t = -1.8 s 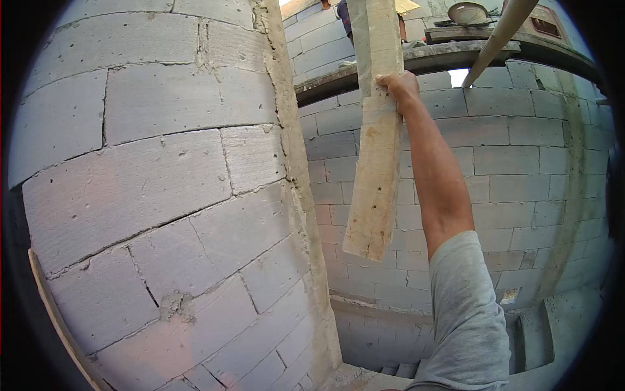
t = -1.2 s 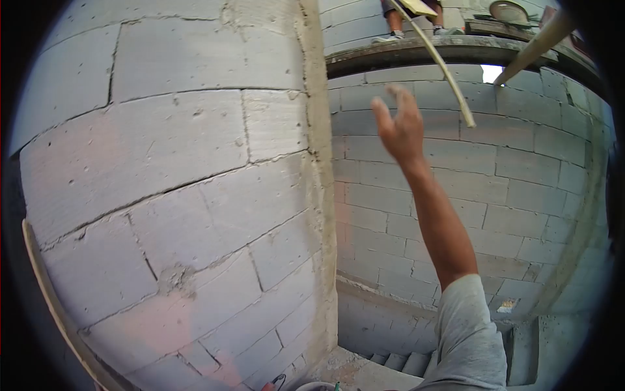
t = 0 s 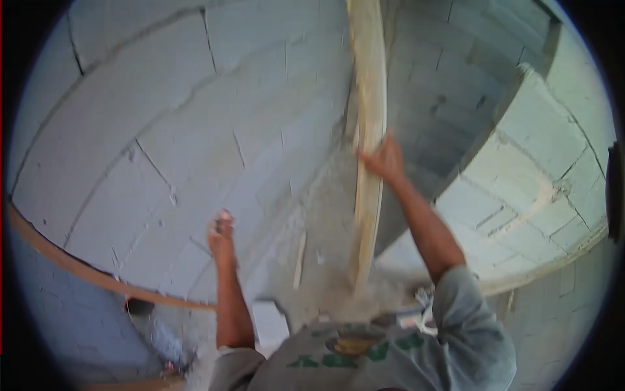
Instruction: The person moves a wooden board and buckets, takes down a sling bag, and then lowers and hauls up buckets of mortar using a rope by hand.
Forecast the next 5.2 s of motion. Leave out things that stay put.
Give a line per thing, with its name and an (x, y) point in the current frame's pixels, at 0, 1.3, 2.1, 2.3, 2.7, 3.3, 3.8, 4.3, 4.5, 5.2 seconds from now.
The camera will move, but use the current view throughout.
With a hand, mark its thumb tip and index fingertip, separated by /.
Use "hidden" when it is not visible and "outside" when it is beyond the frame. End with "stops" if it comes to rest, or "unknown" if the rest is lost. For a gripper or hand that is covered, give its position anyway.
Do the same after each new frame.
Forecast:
long narrow wooden plank: (370, 142) (299, 84) outside stops
left hand: (227, 218)/(225, 214) (241, 292)/(246, 292) outside outside outside outside (109, 342)/(112, 343) (92, 297)/(93, 301) (102, 285)/(99, 288) (106, 275)/(108, 278)
right hand: (357, 152)/(387, 132) (313, 185)/(331, 170) (269, 316)/(267, 304) (265, 367)/(260, 359) (234, 390)/(233, 381) (165, 347)/(171, 343) (139, 316)/(147, 316) (112, 299)/(118, 300) (112, 296)/(120, 301) (115, 302)/(120, 303)

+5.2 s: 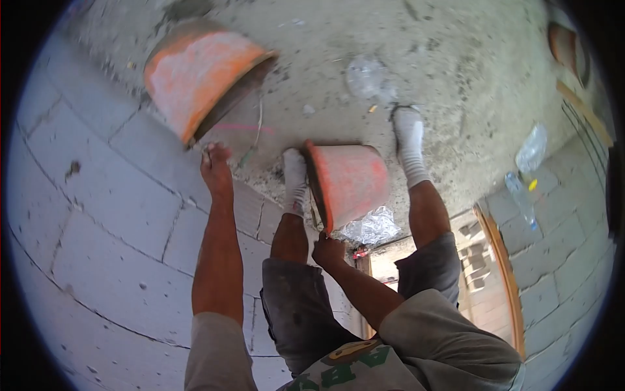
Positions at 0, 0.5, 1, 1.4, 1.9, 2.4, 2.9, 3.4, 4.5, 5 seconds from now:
red-rimmed mortar bucket: (347, 186) (379, 154) (563, 188) hidden (482, 315) (435, 339) (424, 351) (385, 349) (283, 361) (254, 356)
faded orange mortar bucket: (203, 83) (241, 28) (559, 36) hidden (495, 353) (469, 338) (454, 346) (413, 346) (302, 361) (264, 356)
left hand: (213, 146)/(221, 145) (255, 38)/(255, 46) unknown
right hand: (313, 242)/(322, 231) (350, 209)/(350, 205) (562, 319)/(557, 306) unknown

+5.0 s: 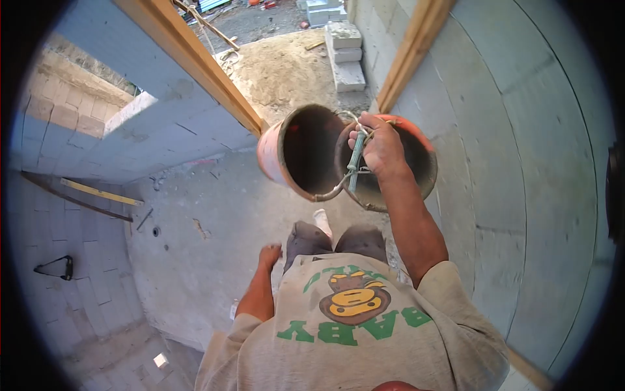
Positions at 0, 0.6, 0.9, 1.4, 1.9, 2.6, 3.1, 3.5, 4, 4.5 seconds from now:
red-rimmed mortar bucket: (389, 164) (318, 0) outside outside outside outside outside outside outside hidden
faded orange mortar bucket: (302, 152) outside outside outside outside outside outside outside outside hidden
left hand: (280, 246)/(279, 250) (262, 83)/(265, 88) (250, 58)/(252, 63) (222, 2)/(225, 7) (229, 1)/(232, 6) (230, 4)/(231, 8) (227, 2)/(229, 6) (229, 3)/(231, 7) (224, 0)/(227, 5) (265, 27)/(271, 33)
right hand: (363, 115)/(361, 120) outside outside outside outside outside outside outside outside (234, 8)/(238, 8)

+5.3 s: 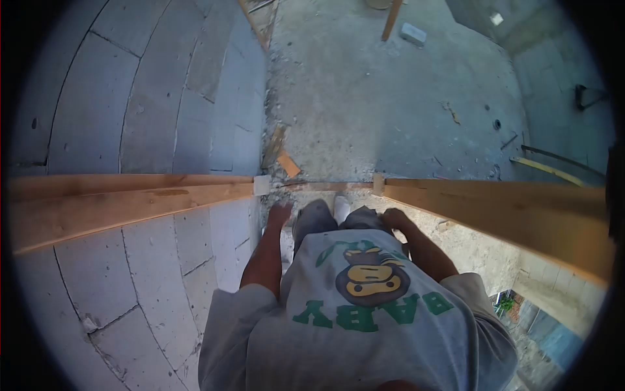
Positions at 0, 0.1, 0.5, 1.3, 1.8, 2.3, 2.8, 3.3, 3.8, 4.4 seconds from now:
left hand: (289, 202)/(288, 208) (282, 158)/(288, 166) (281, 77)/(279, 85) outside outside outside outside outside outside outside
right hand: (378, 218)/(386, 225) (372, 178)/(376, 179) (366, 83)/(372, 88) outside outside outside outside outside outside outside

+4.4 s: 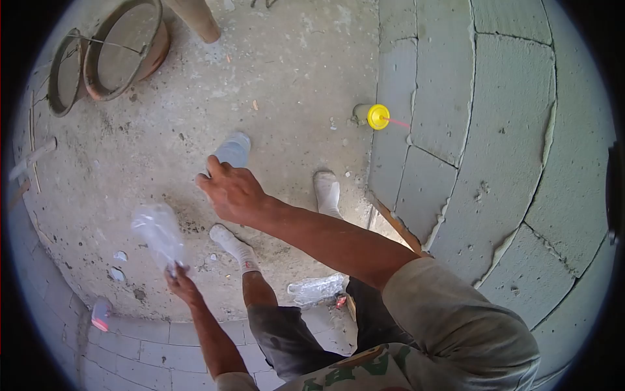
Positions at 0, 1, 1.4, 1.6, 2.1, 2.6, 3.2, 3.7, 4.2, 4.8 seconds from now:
clear plastic bag: (159, 235) (234, 235) (204, 291) (163, 339) outside outside (130, 381) (129, 388) (236, 130) (232, 52)
water bottle with blue cap: (231, 153) (230, 167) stops
cup with yellow lid and straw: (373, 116) (374, 117) (339, 192) (266, 258) (138, 331) (132, 368) (137, 381) (121, 380) (225, 126) (225, 53)
left hand: (175, 265)/(174, 262) (249, 265)/(248, 261) (219, 321)/(213, 313) (205, 363)/(196, 357) outside outside outside/(121, 382) outside/(111, 384) (225, 121)/(199, 92) (210, 36)/(214, 38)
right hand: (218, 195)/(210, 181) (362, 125)/(358, 121) (347, 211)/(346, 210) (284, 258)/(288, 257) (162, 332)/(155, 320) (146, 367)/(139, 356) (140, 375)/(131, 361) (134, 367)/(131, 355) (259, 125)/(260, 114) (238, 65)/(242, 60)

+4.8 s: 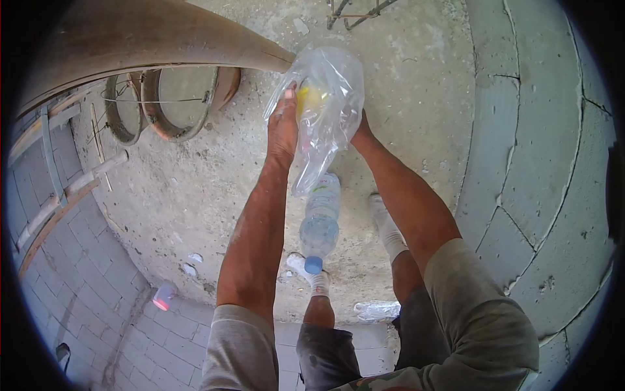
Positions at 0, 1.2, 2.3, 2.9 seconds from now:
clear plastic bag: (320, 106) (312, 90) (314, 87) (311, 99)
water bottle with blue cap: (320, 221) (366, 182) (329, 31) (404, 92)
left hand: (291, 91)/(297, 85) (342, 126)/(336, 107) (336, 108)/(331, 92) (267, 137)/(263, 124)
right hand: (328, 113)/(332, 105) (369, 207)/(378, 174) (318, 41)/(332, 16) (403, 114)/(420, 79)

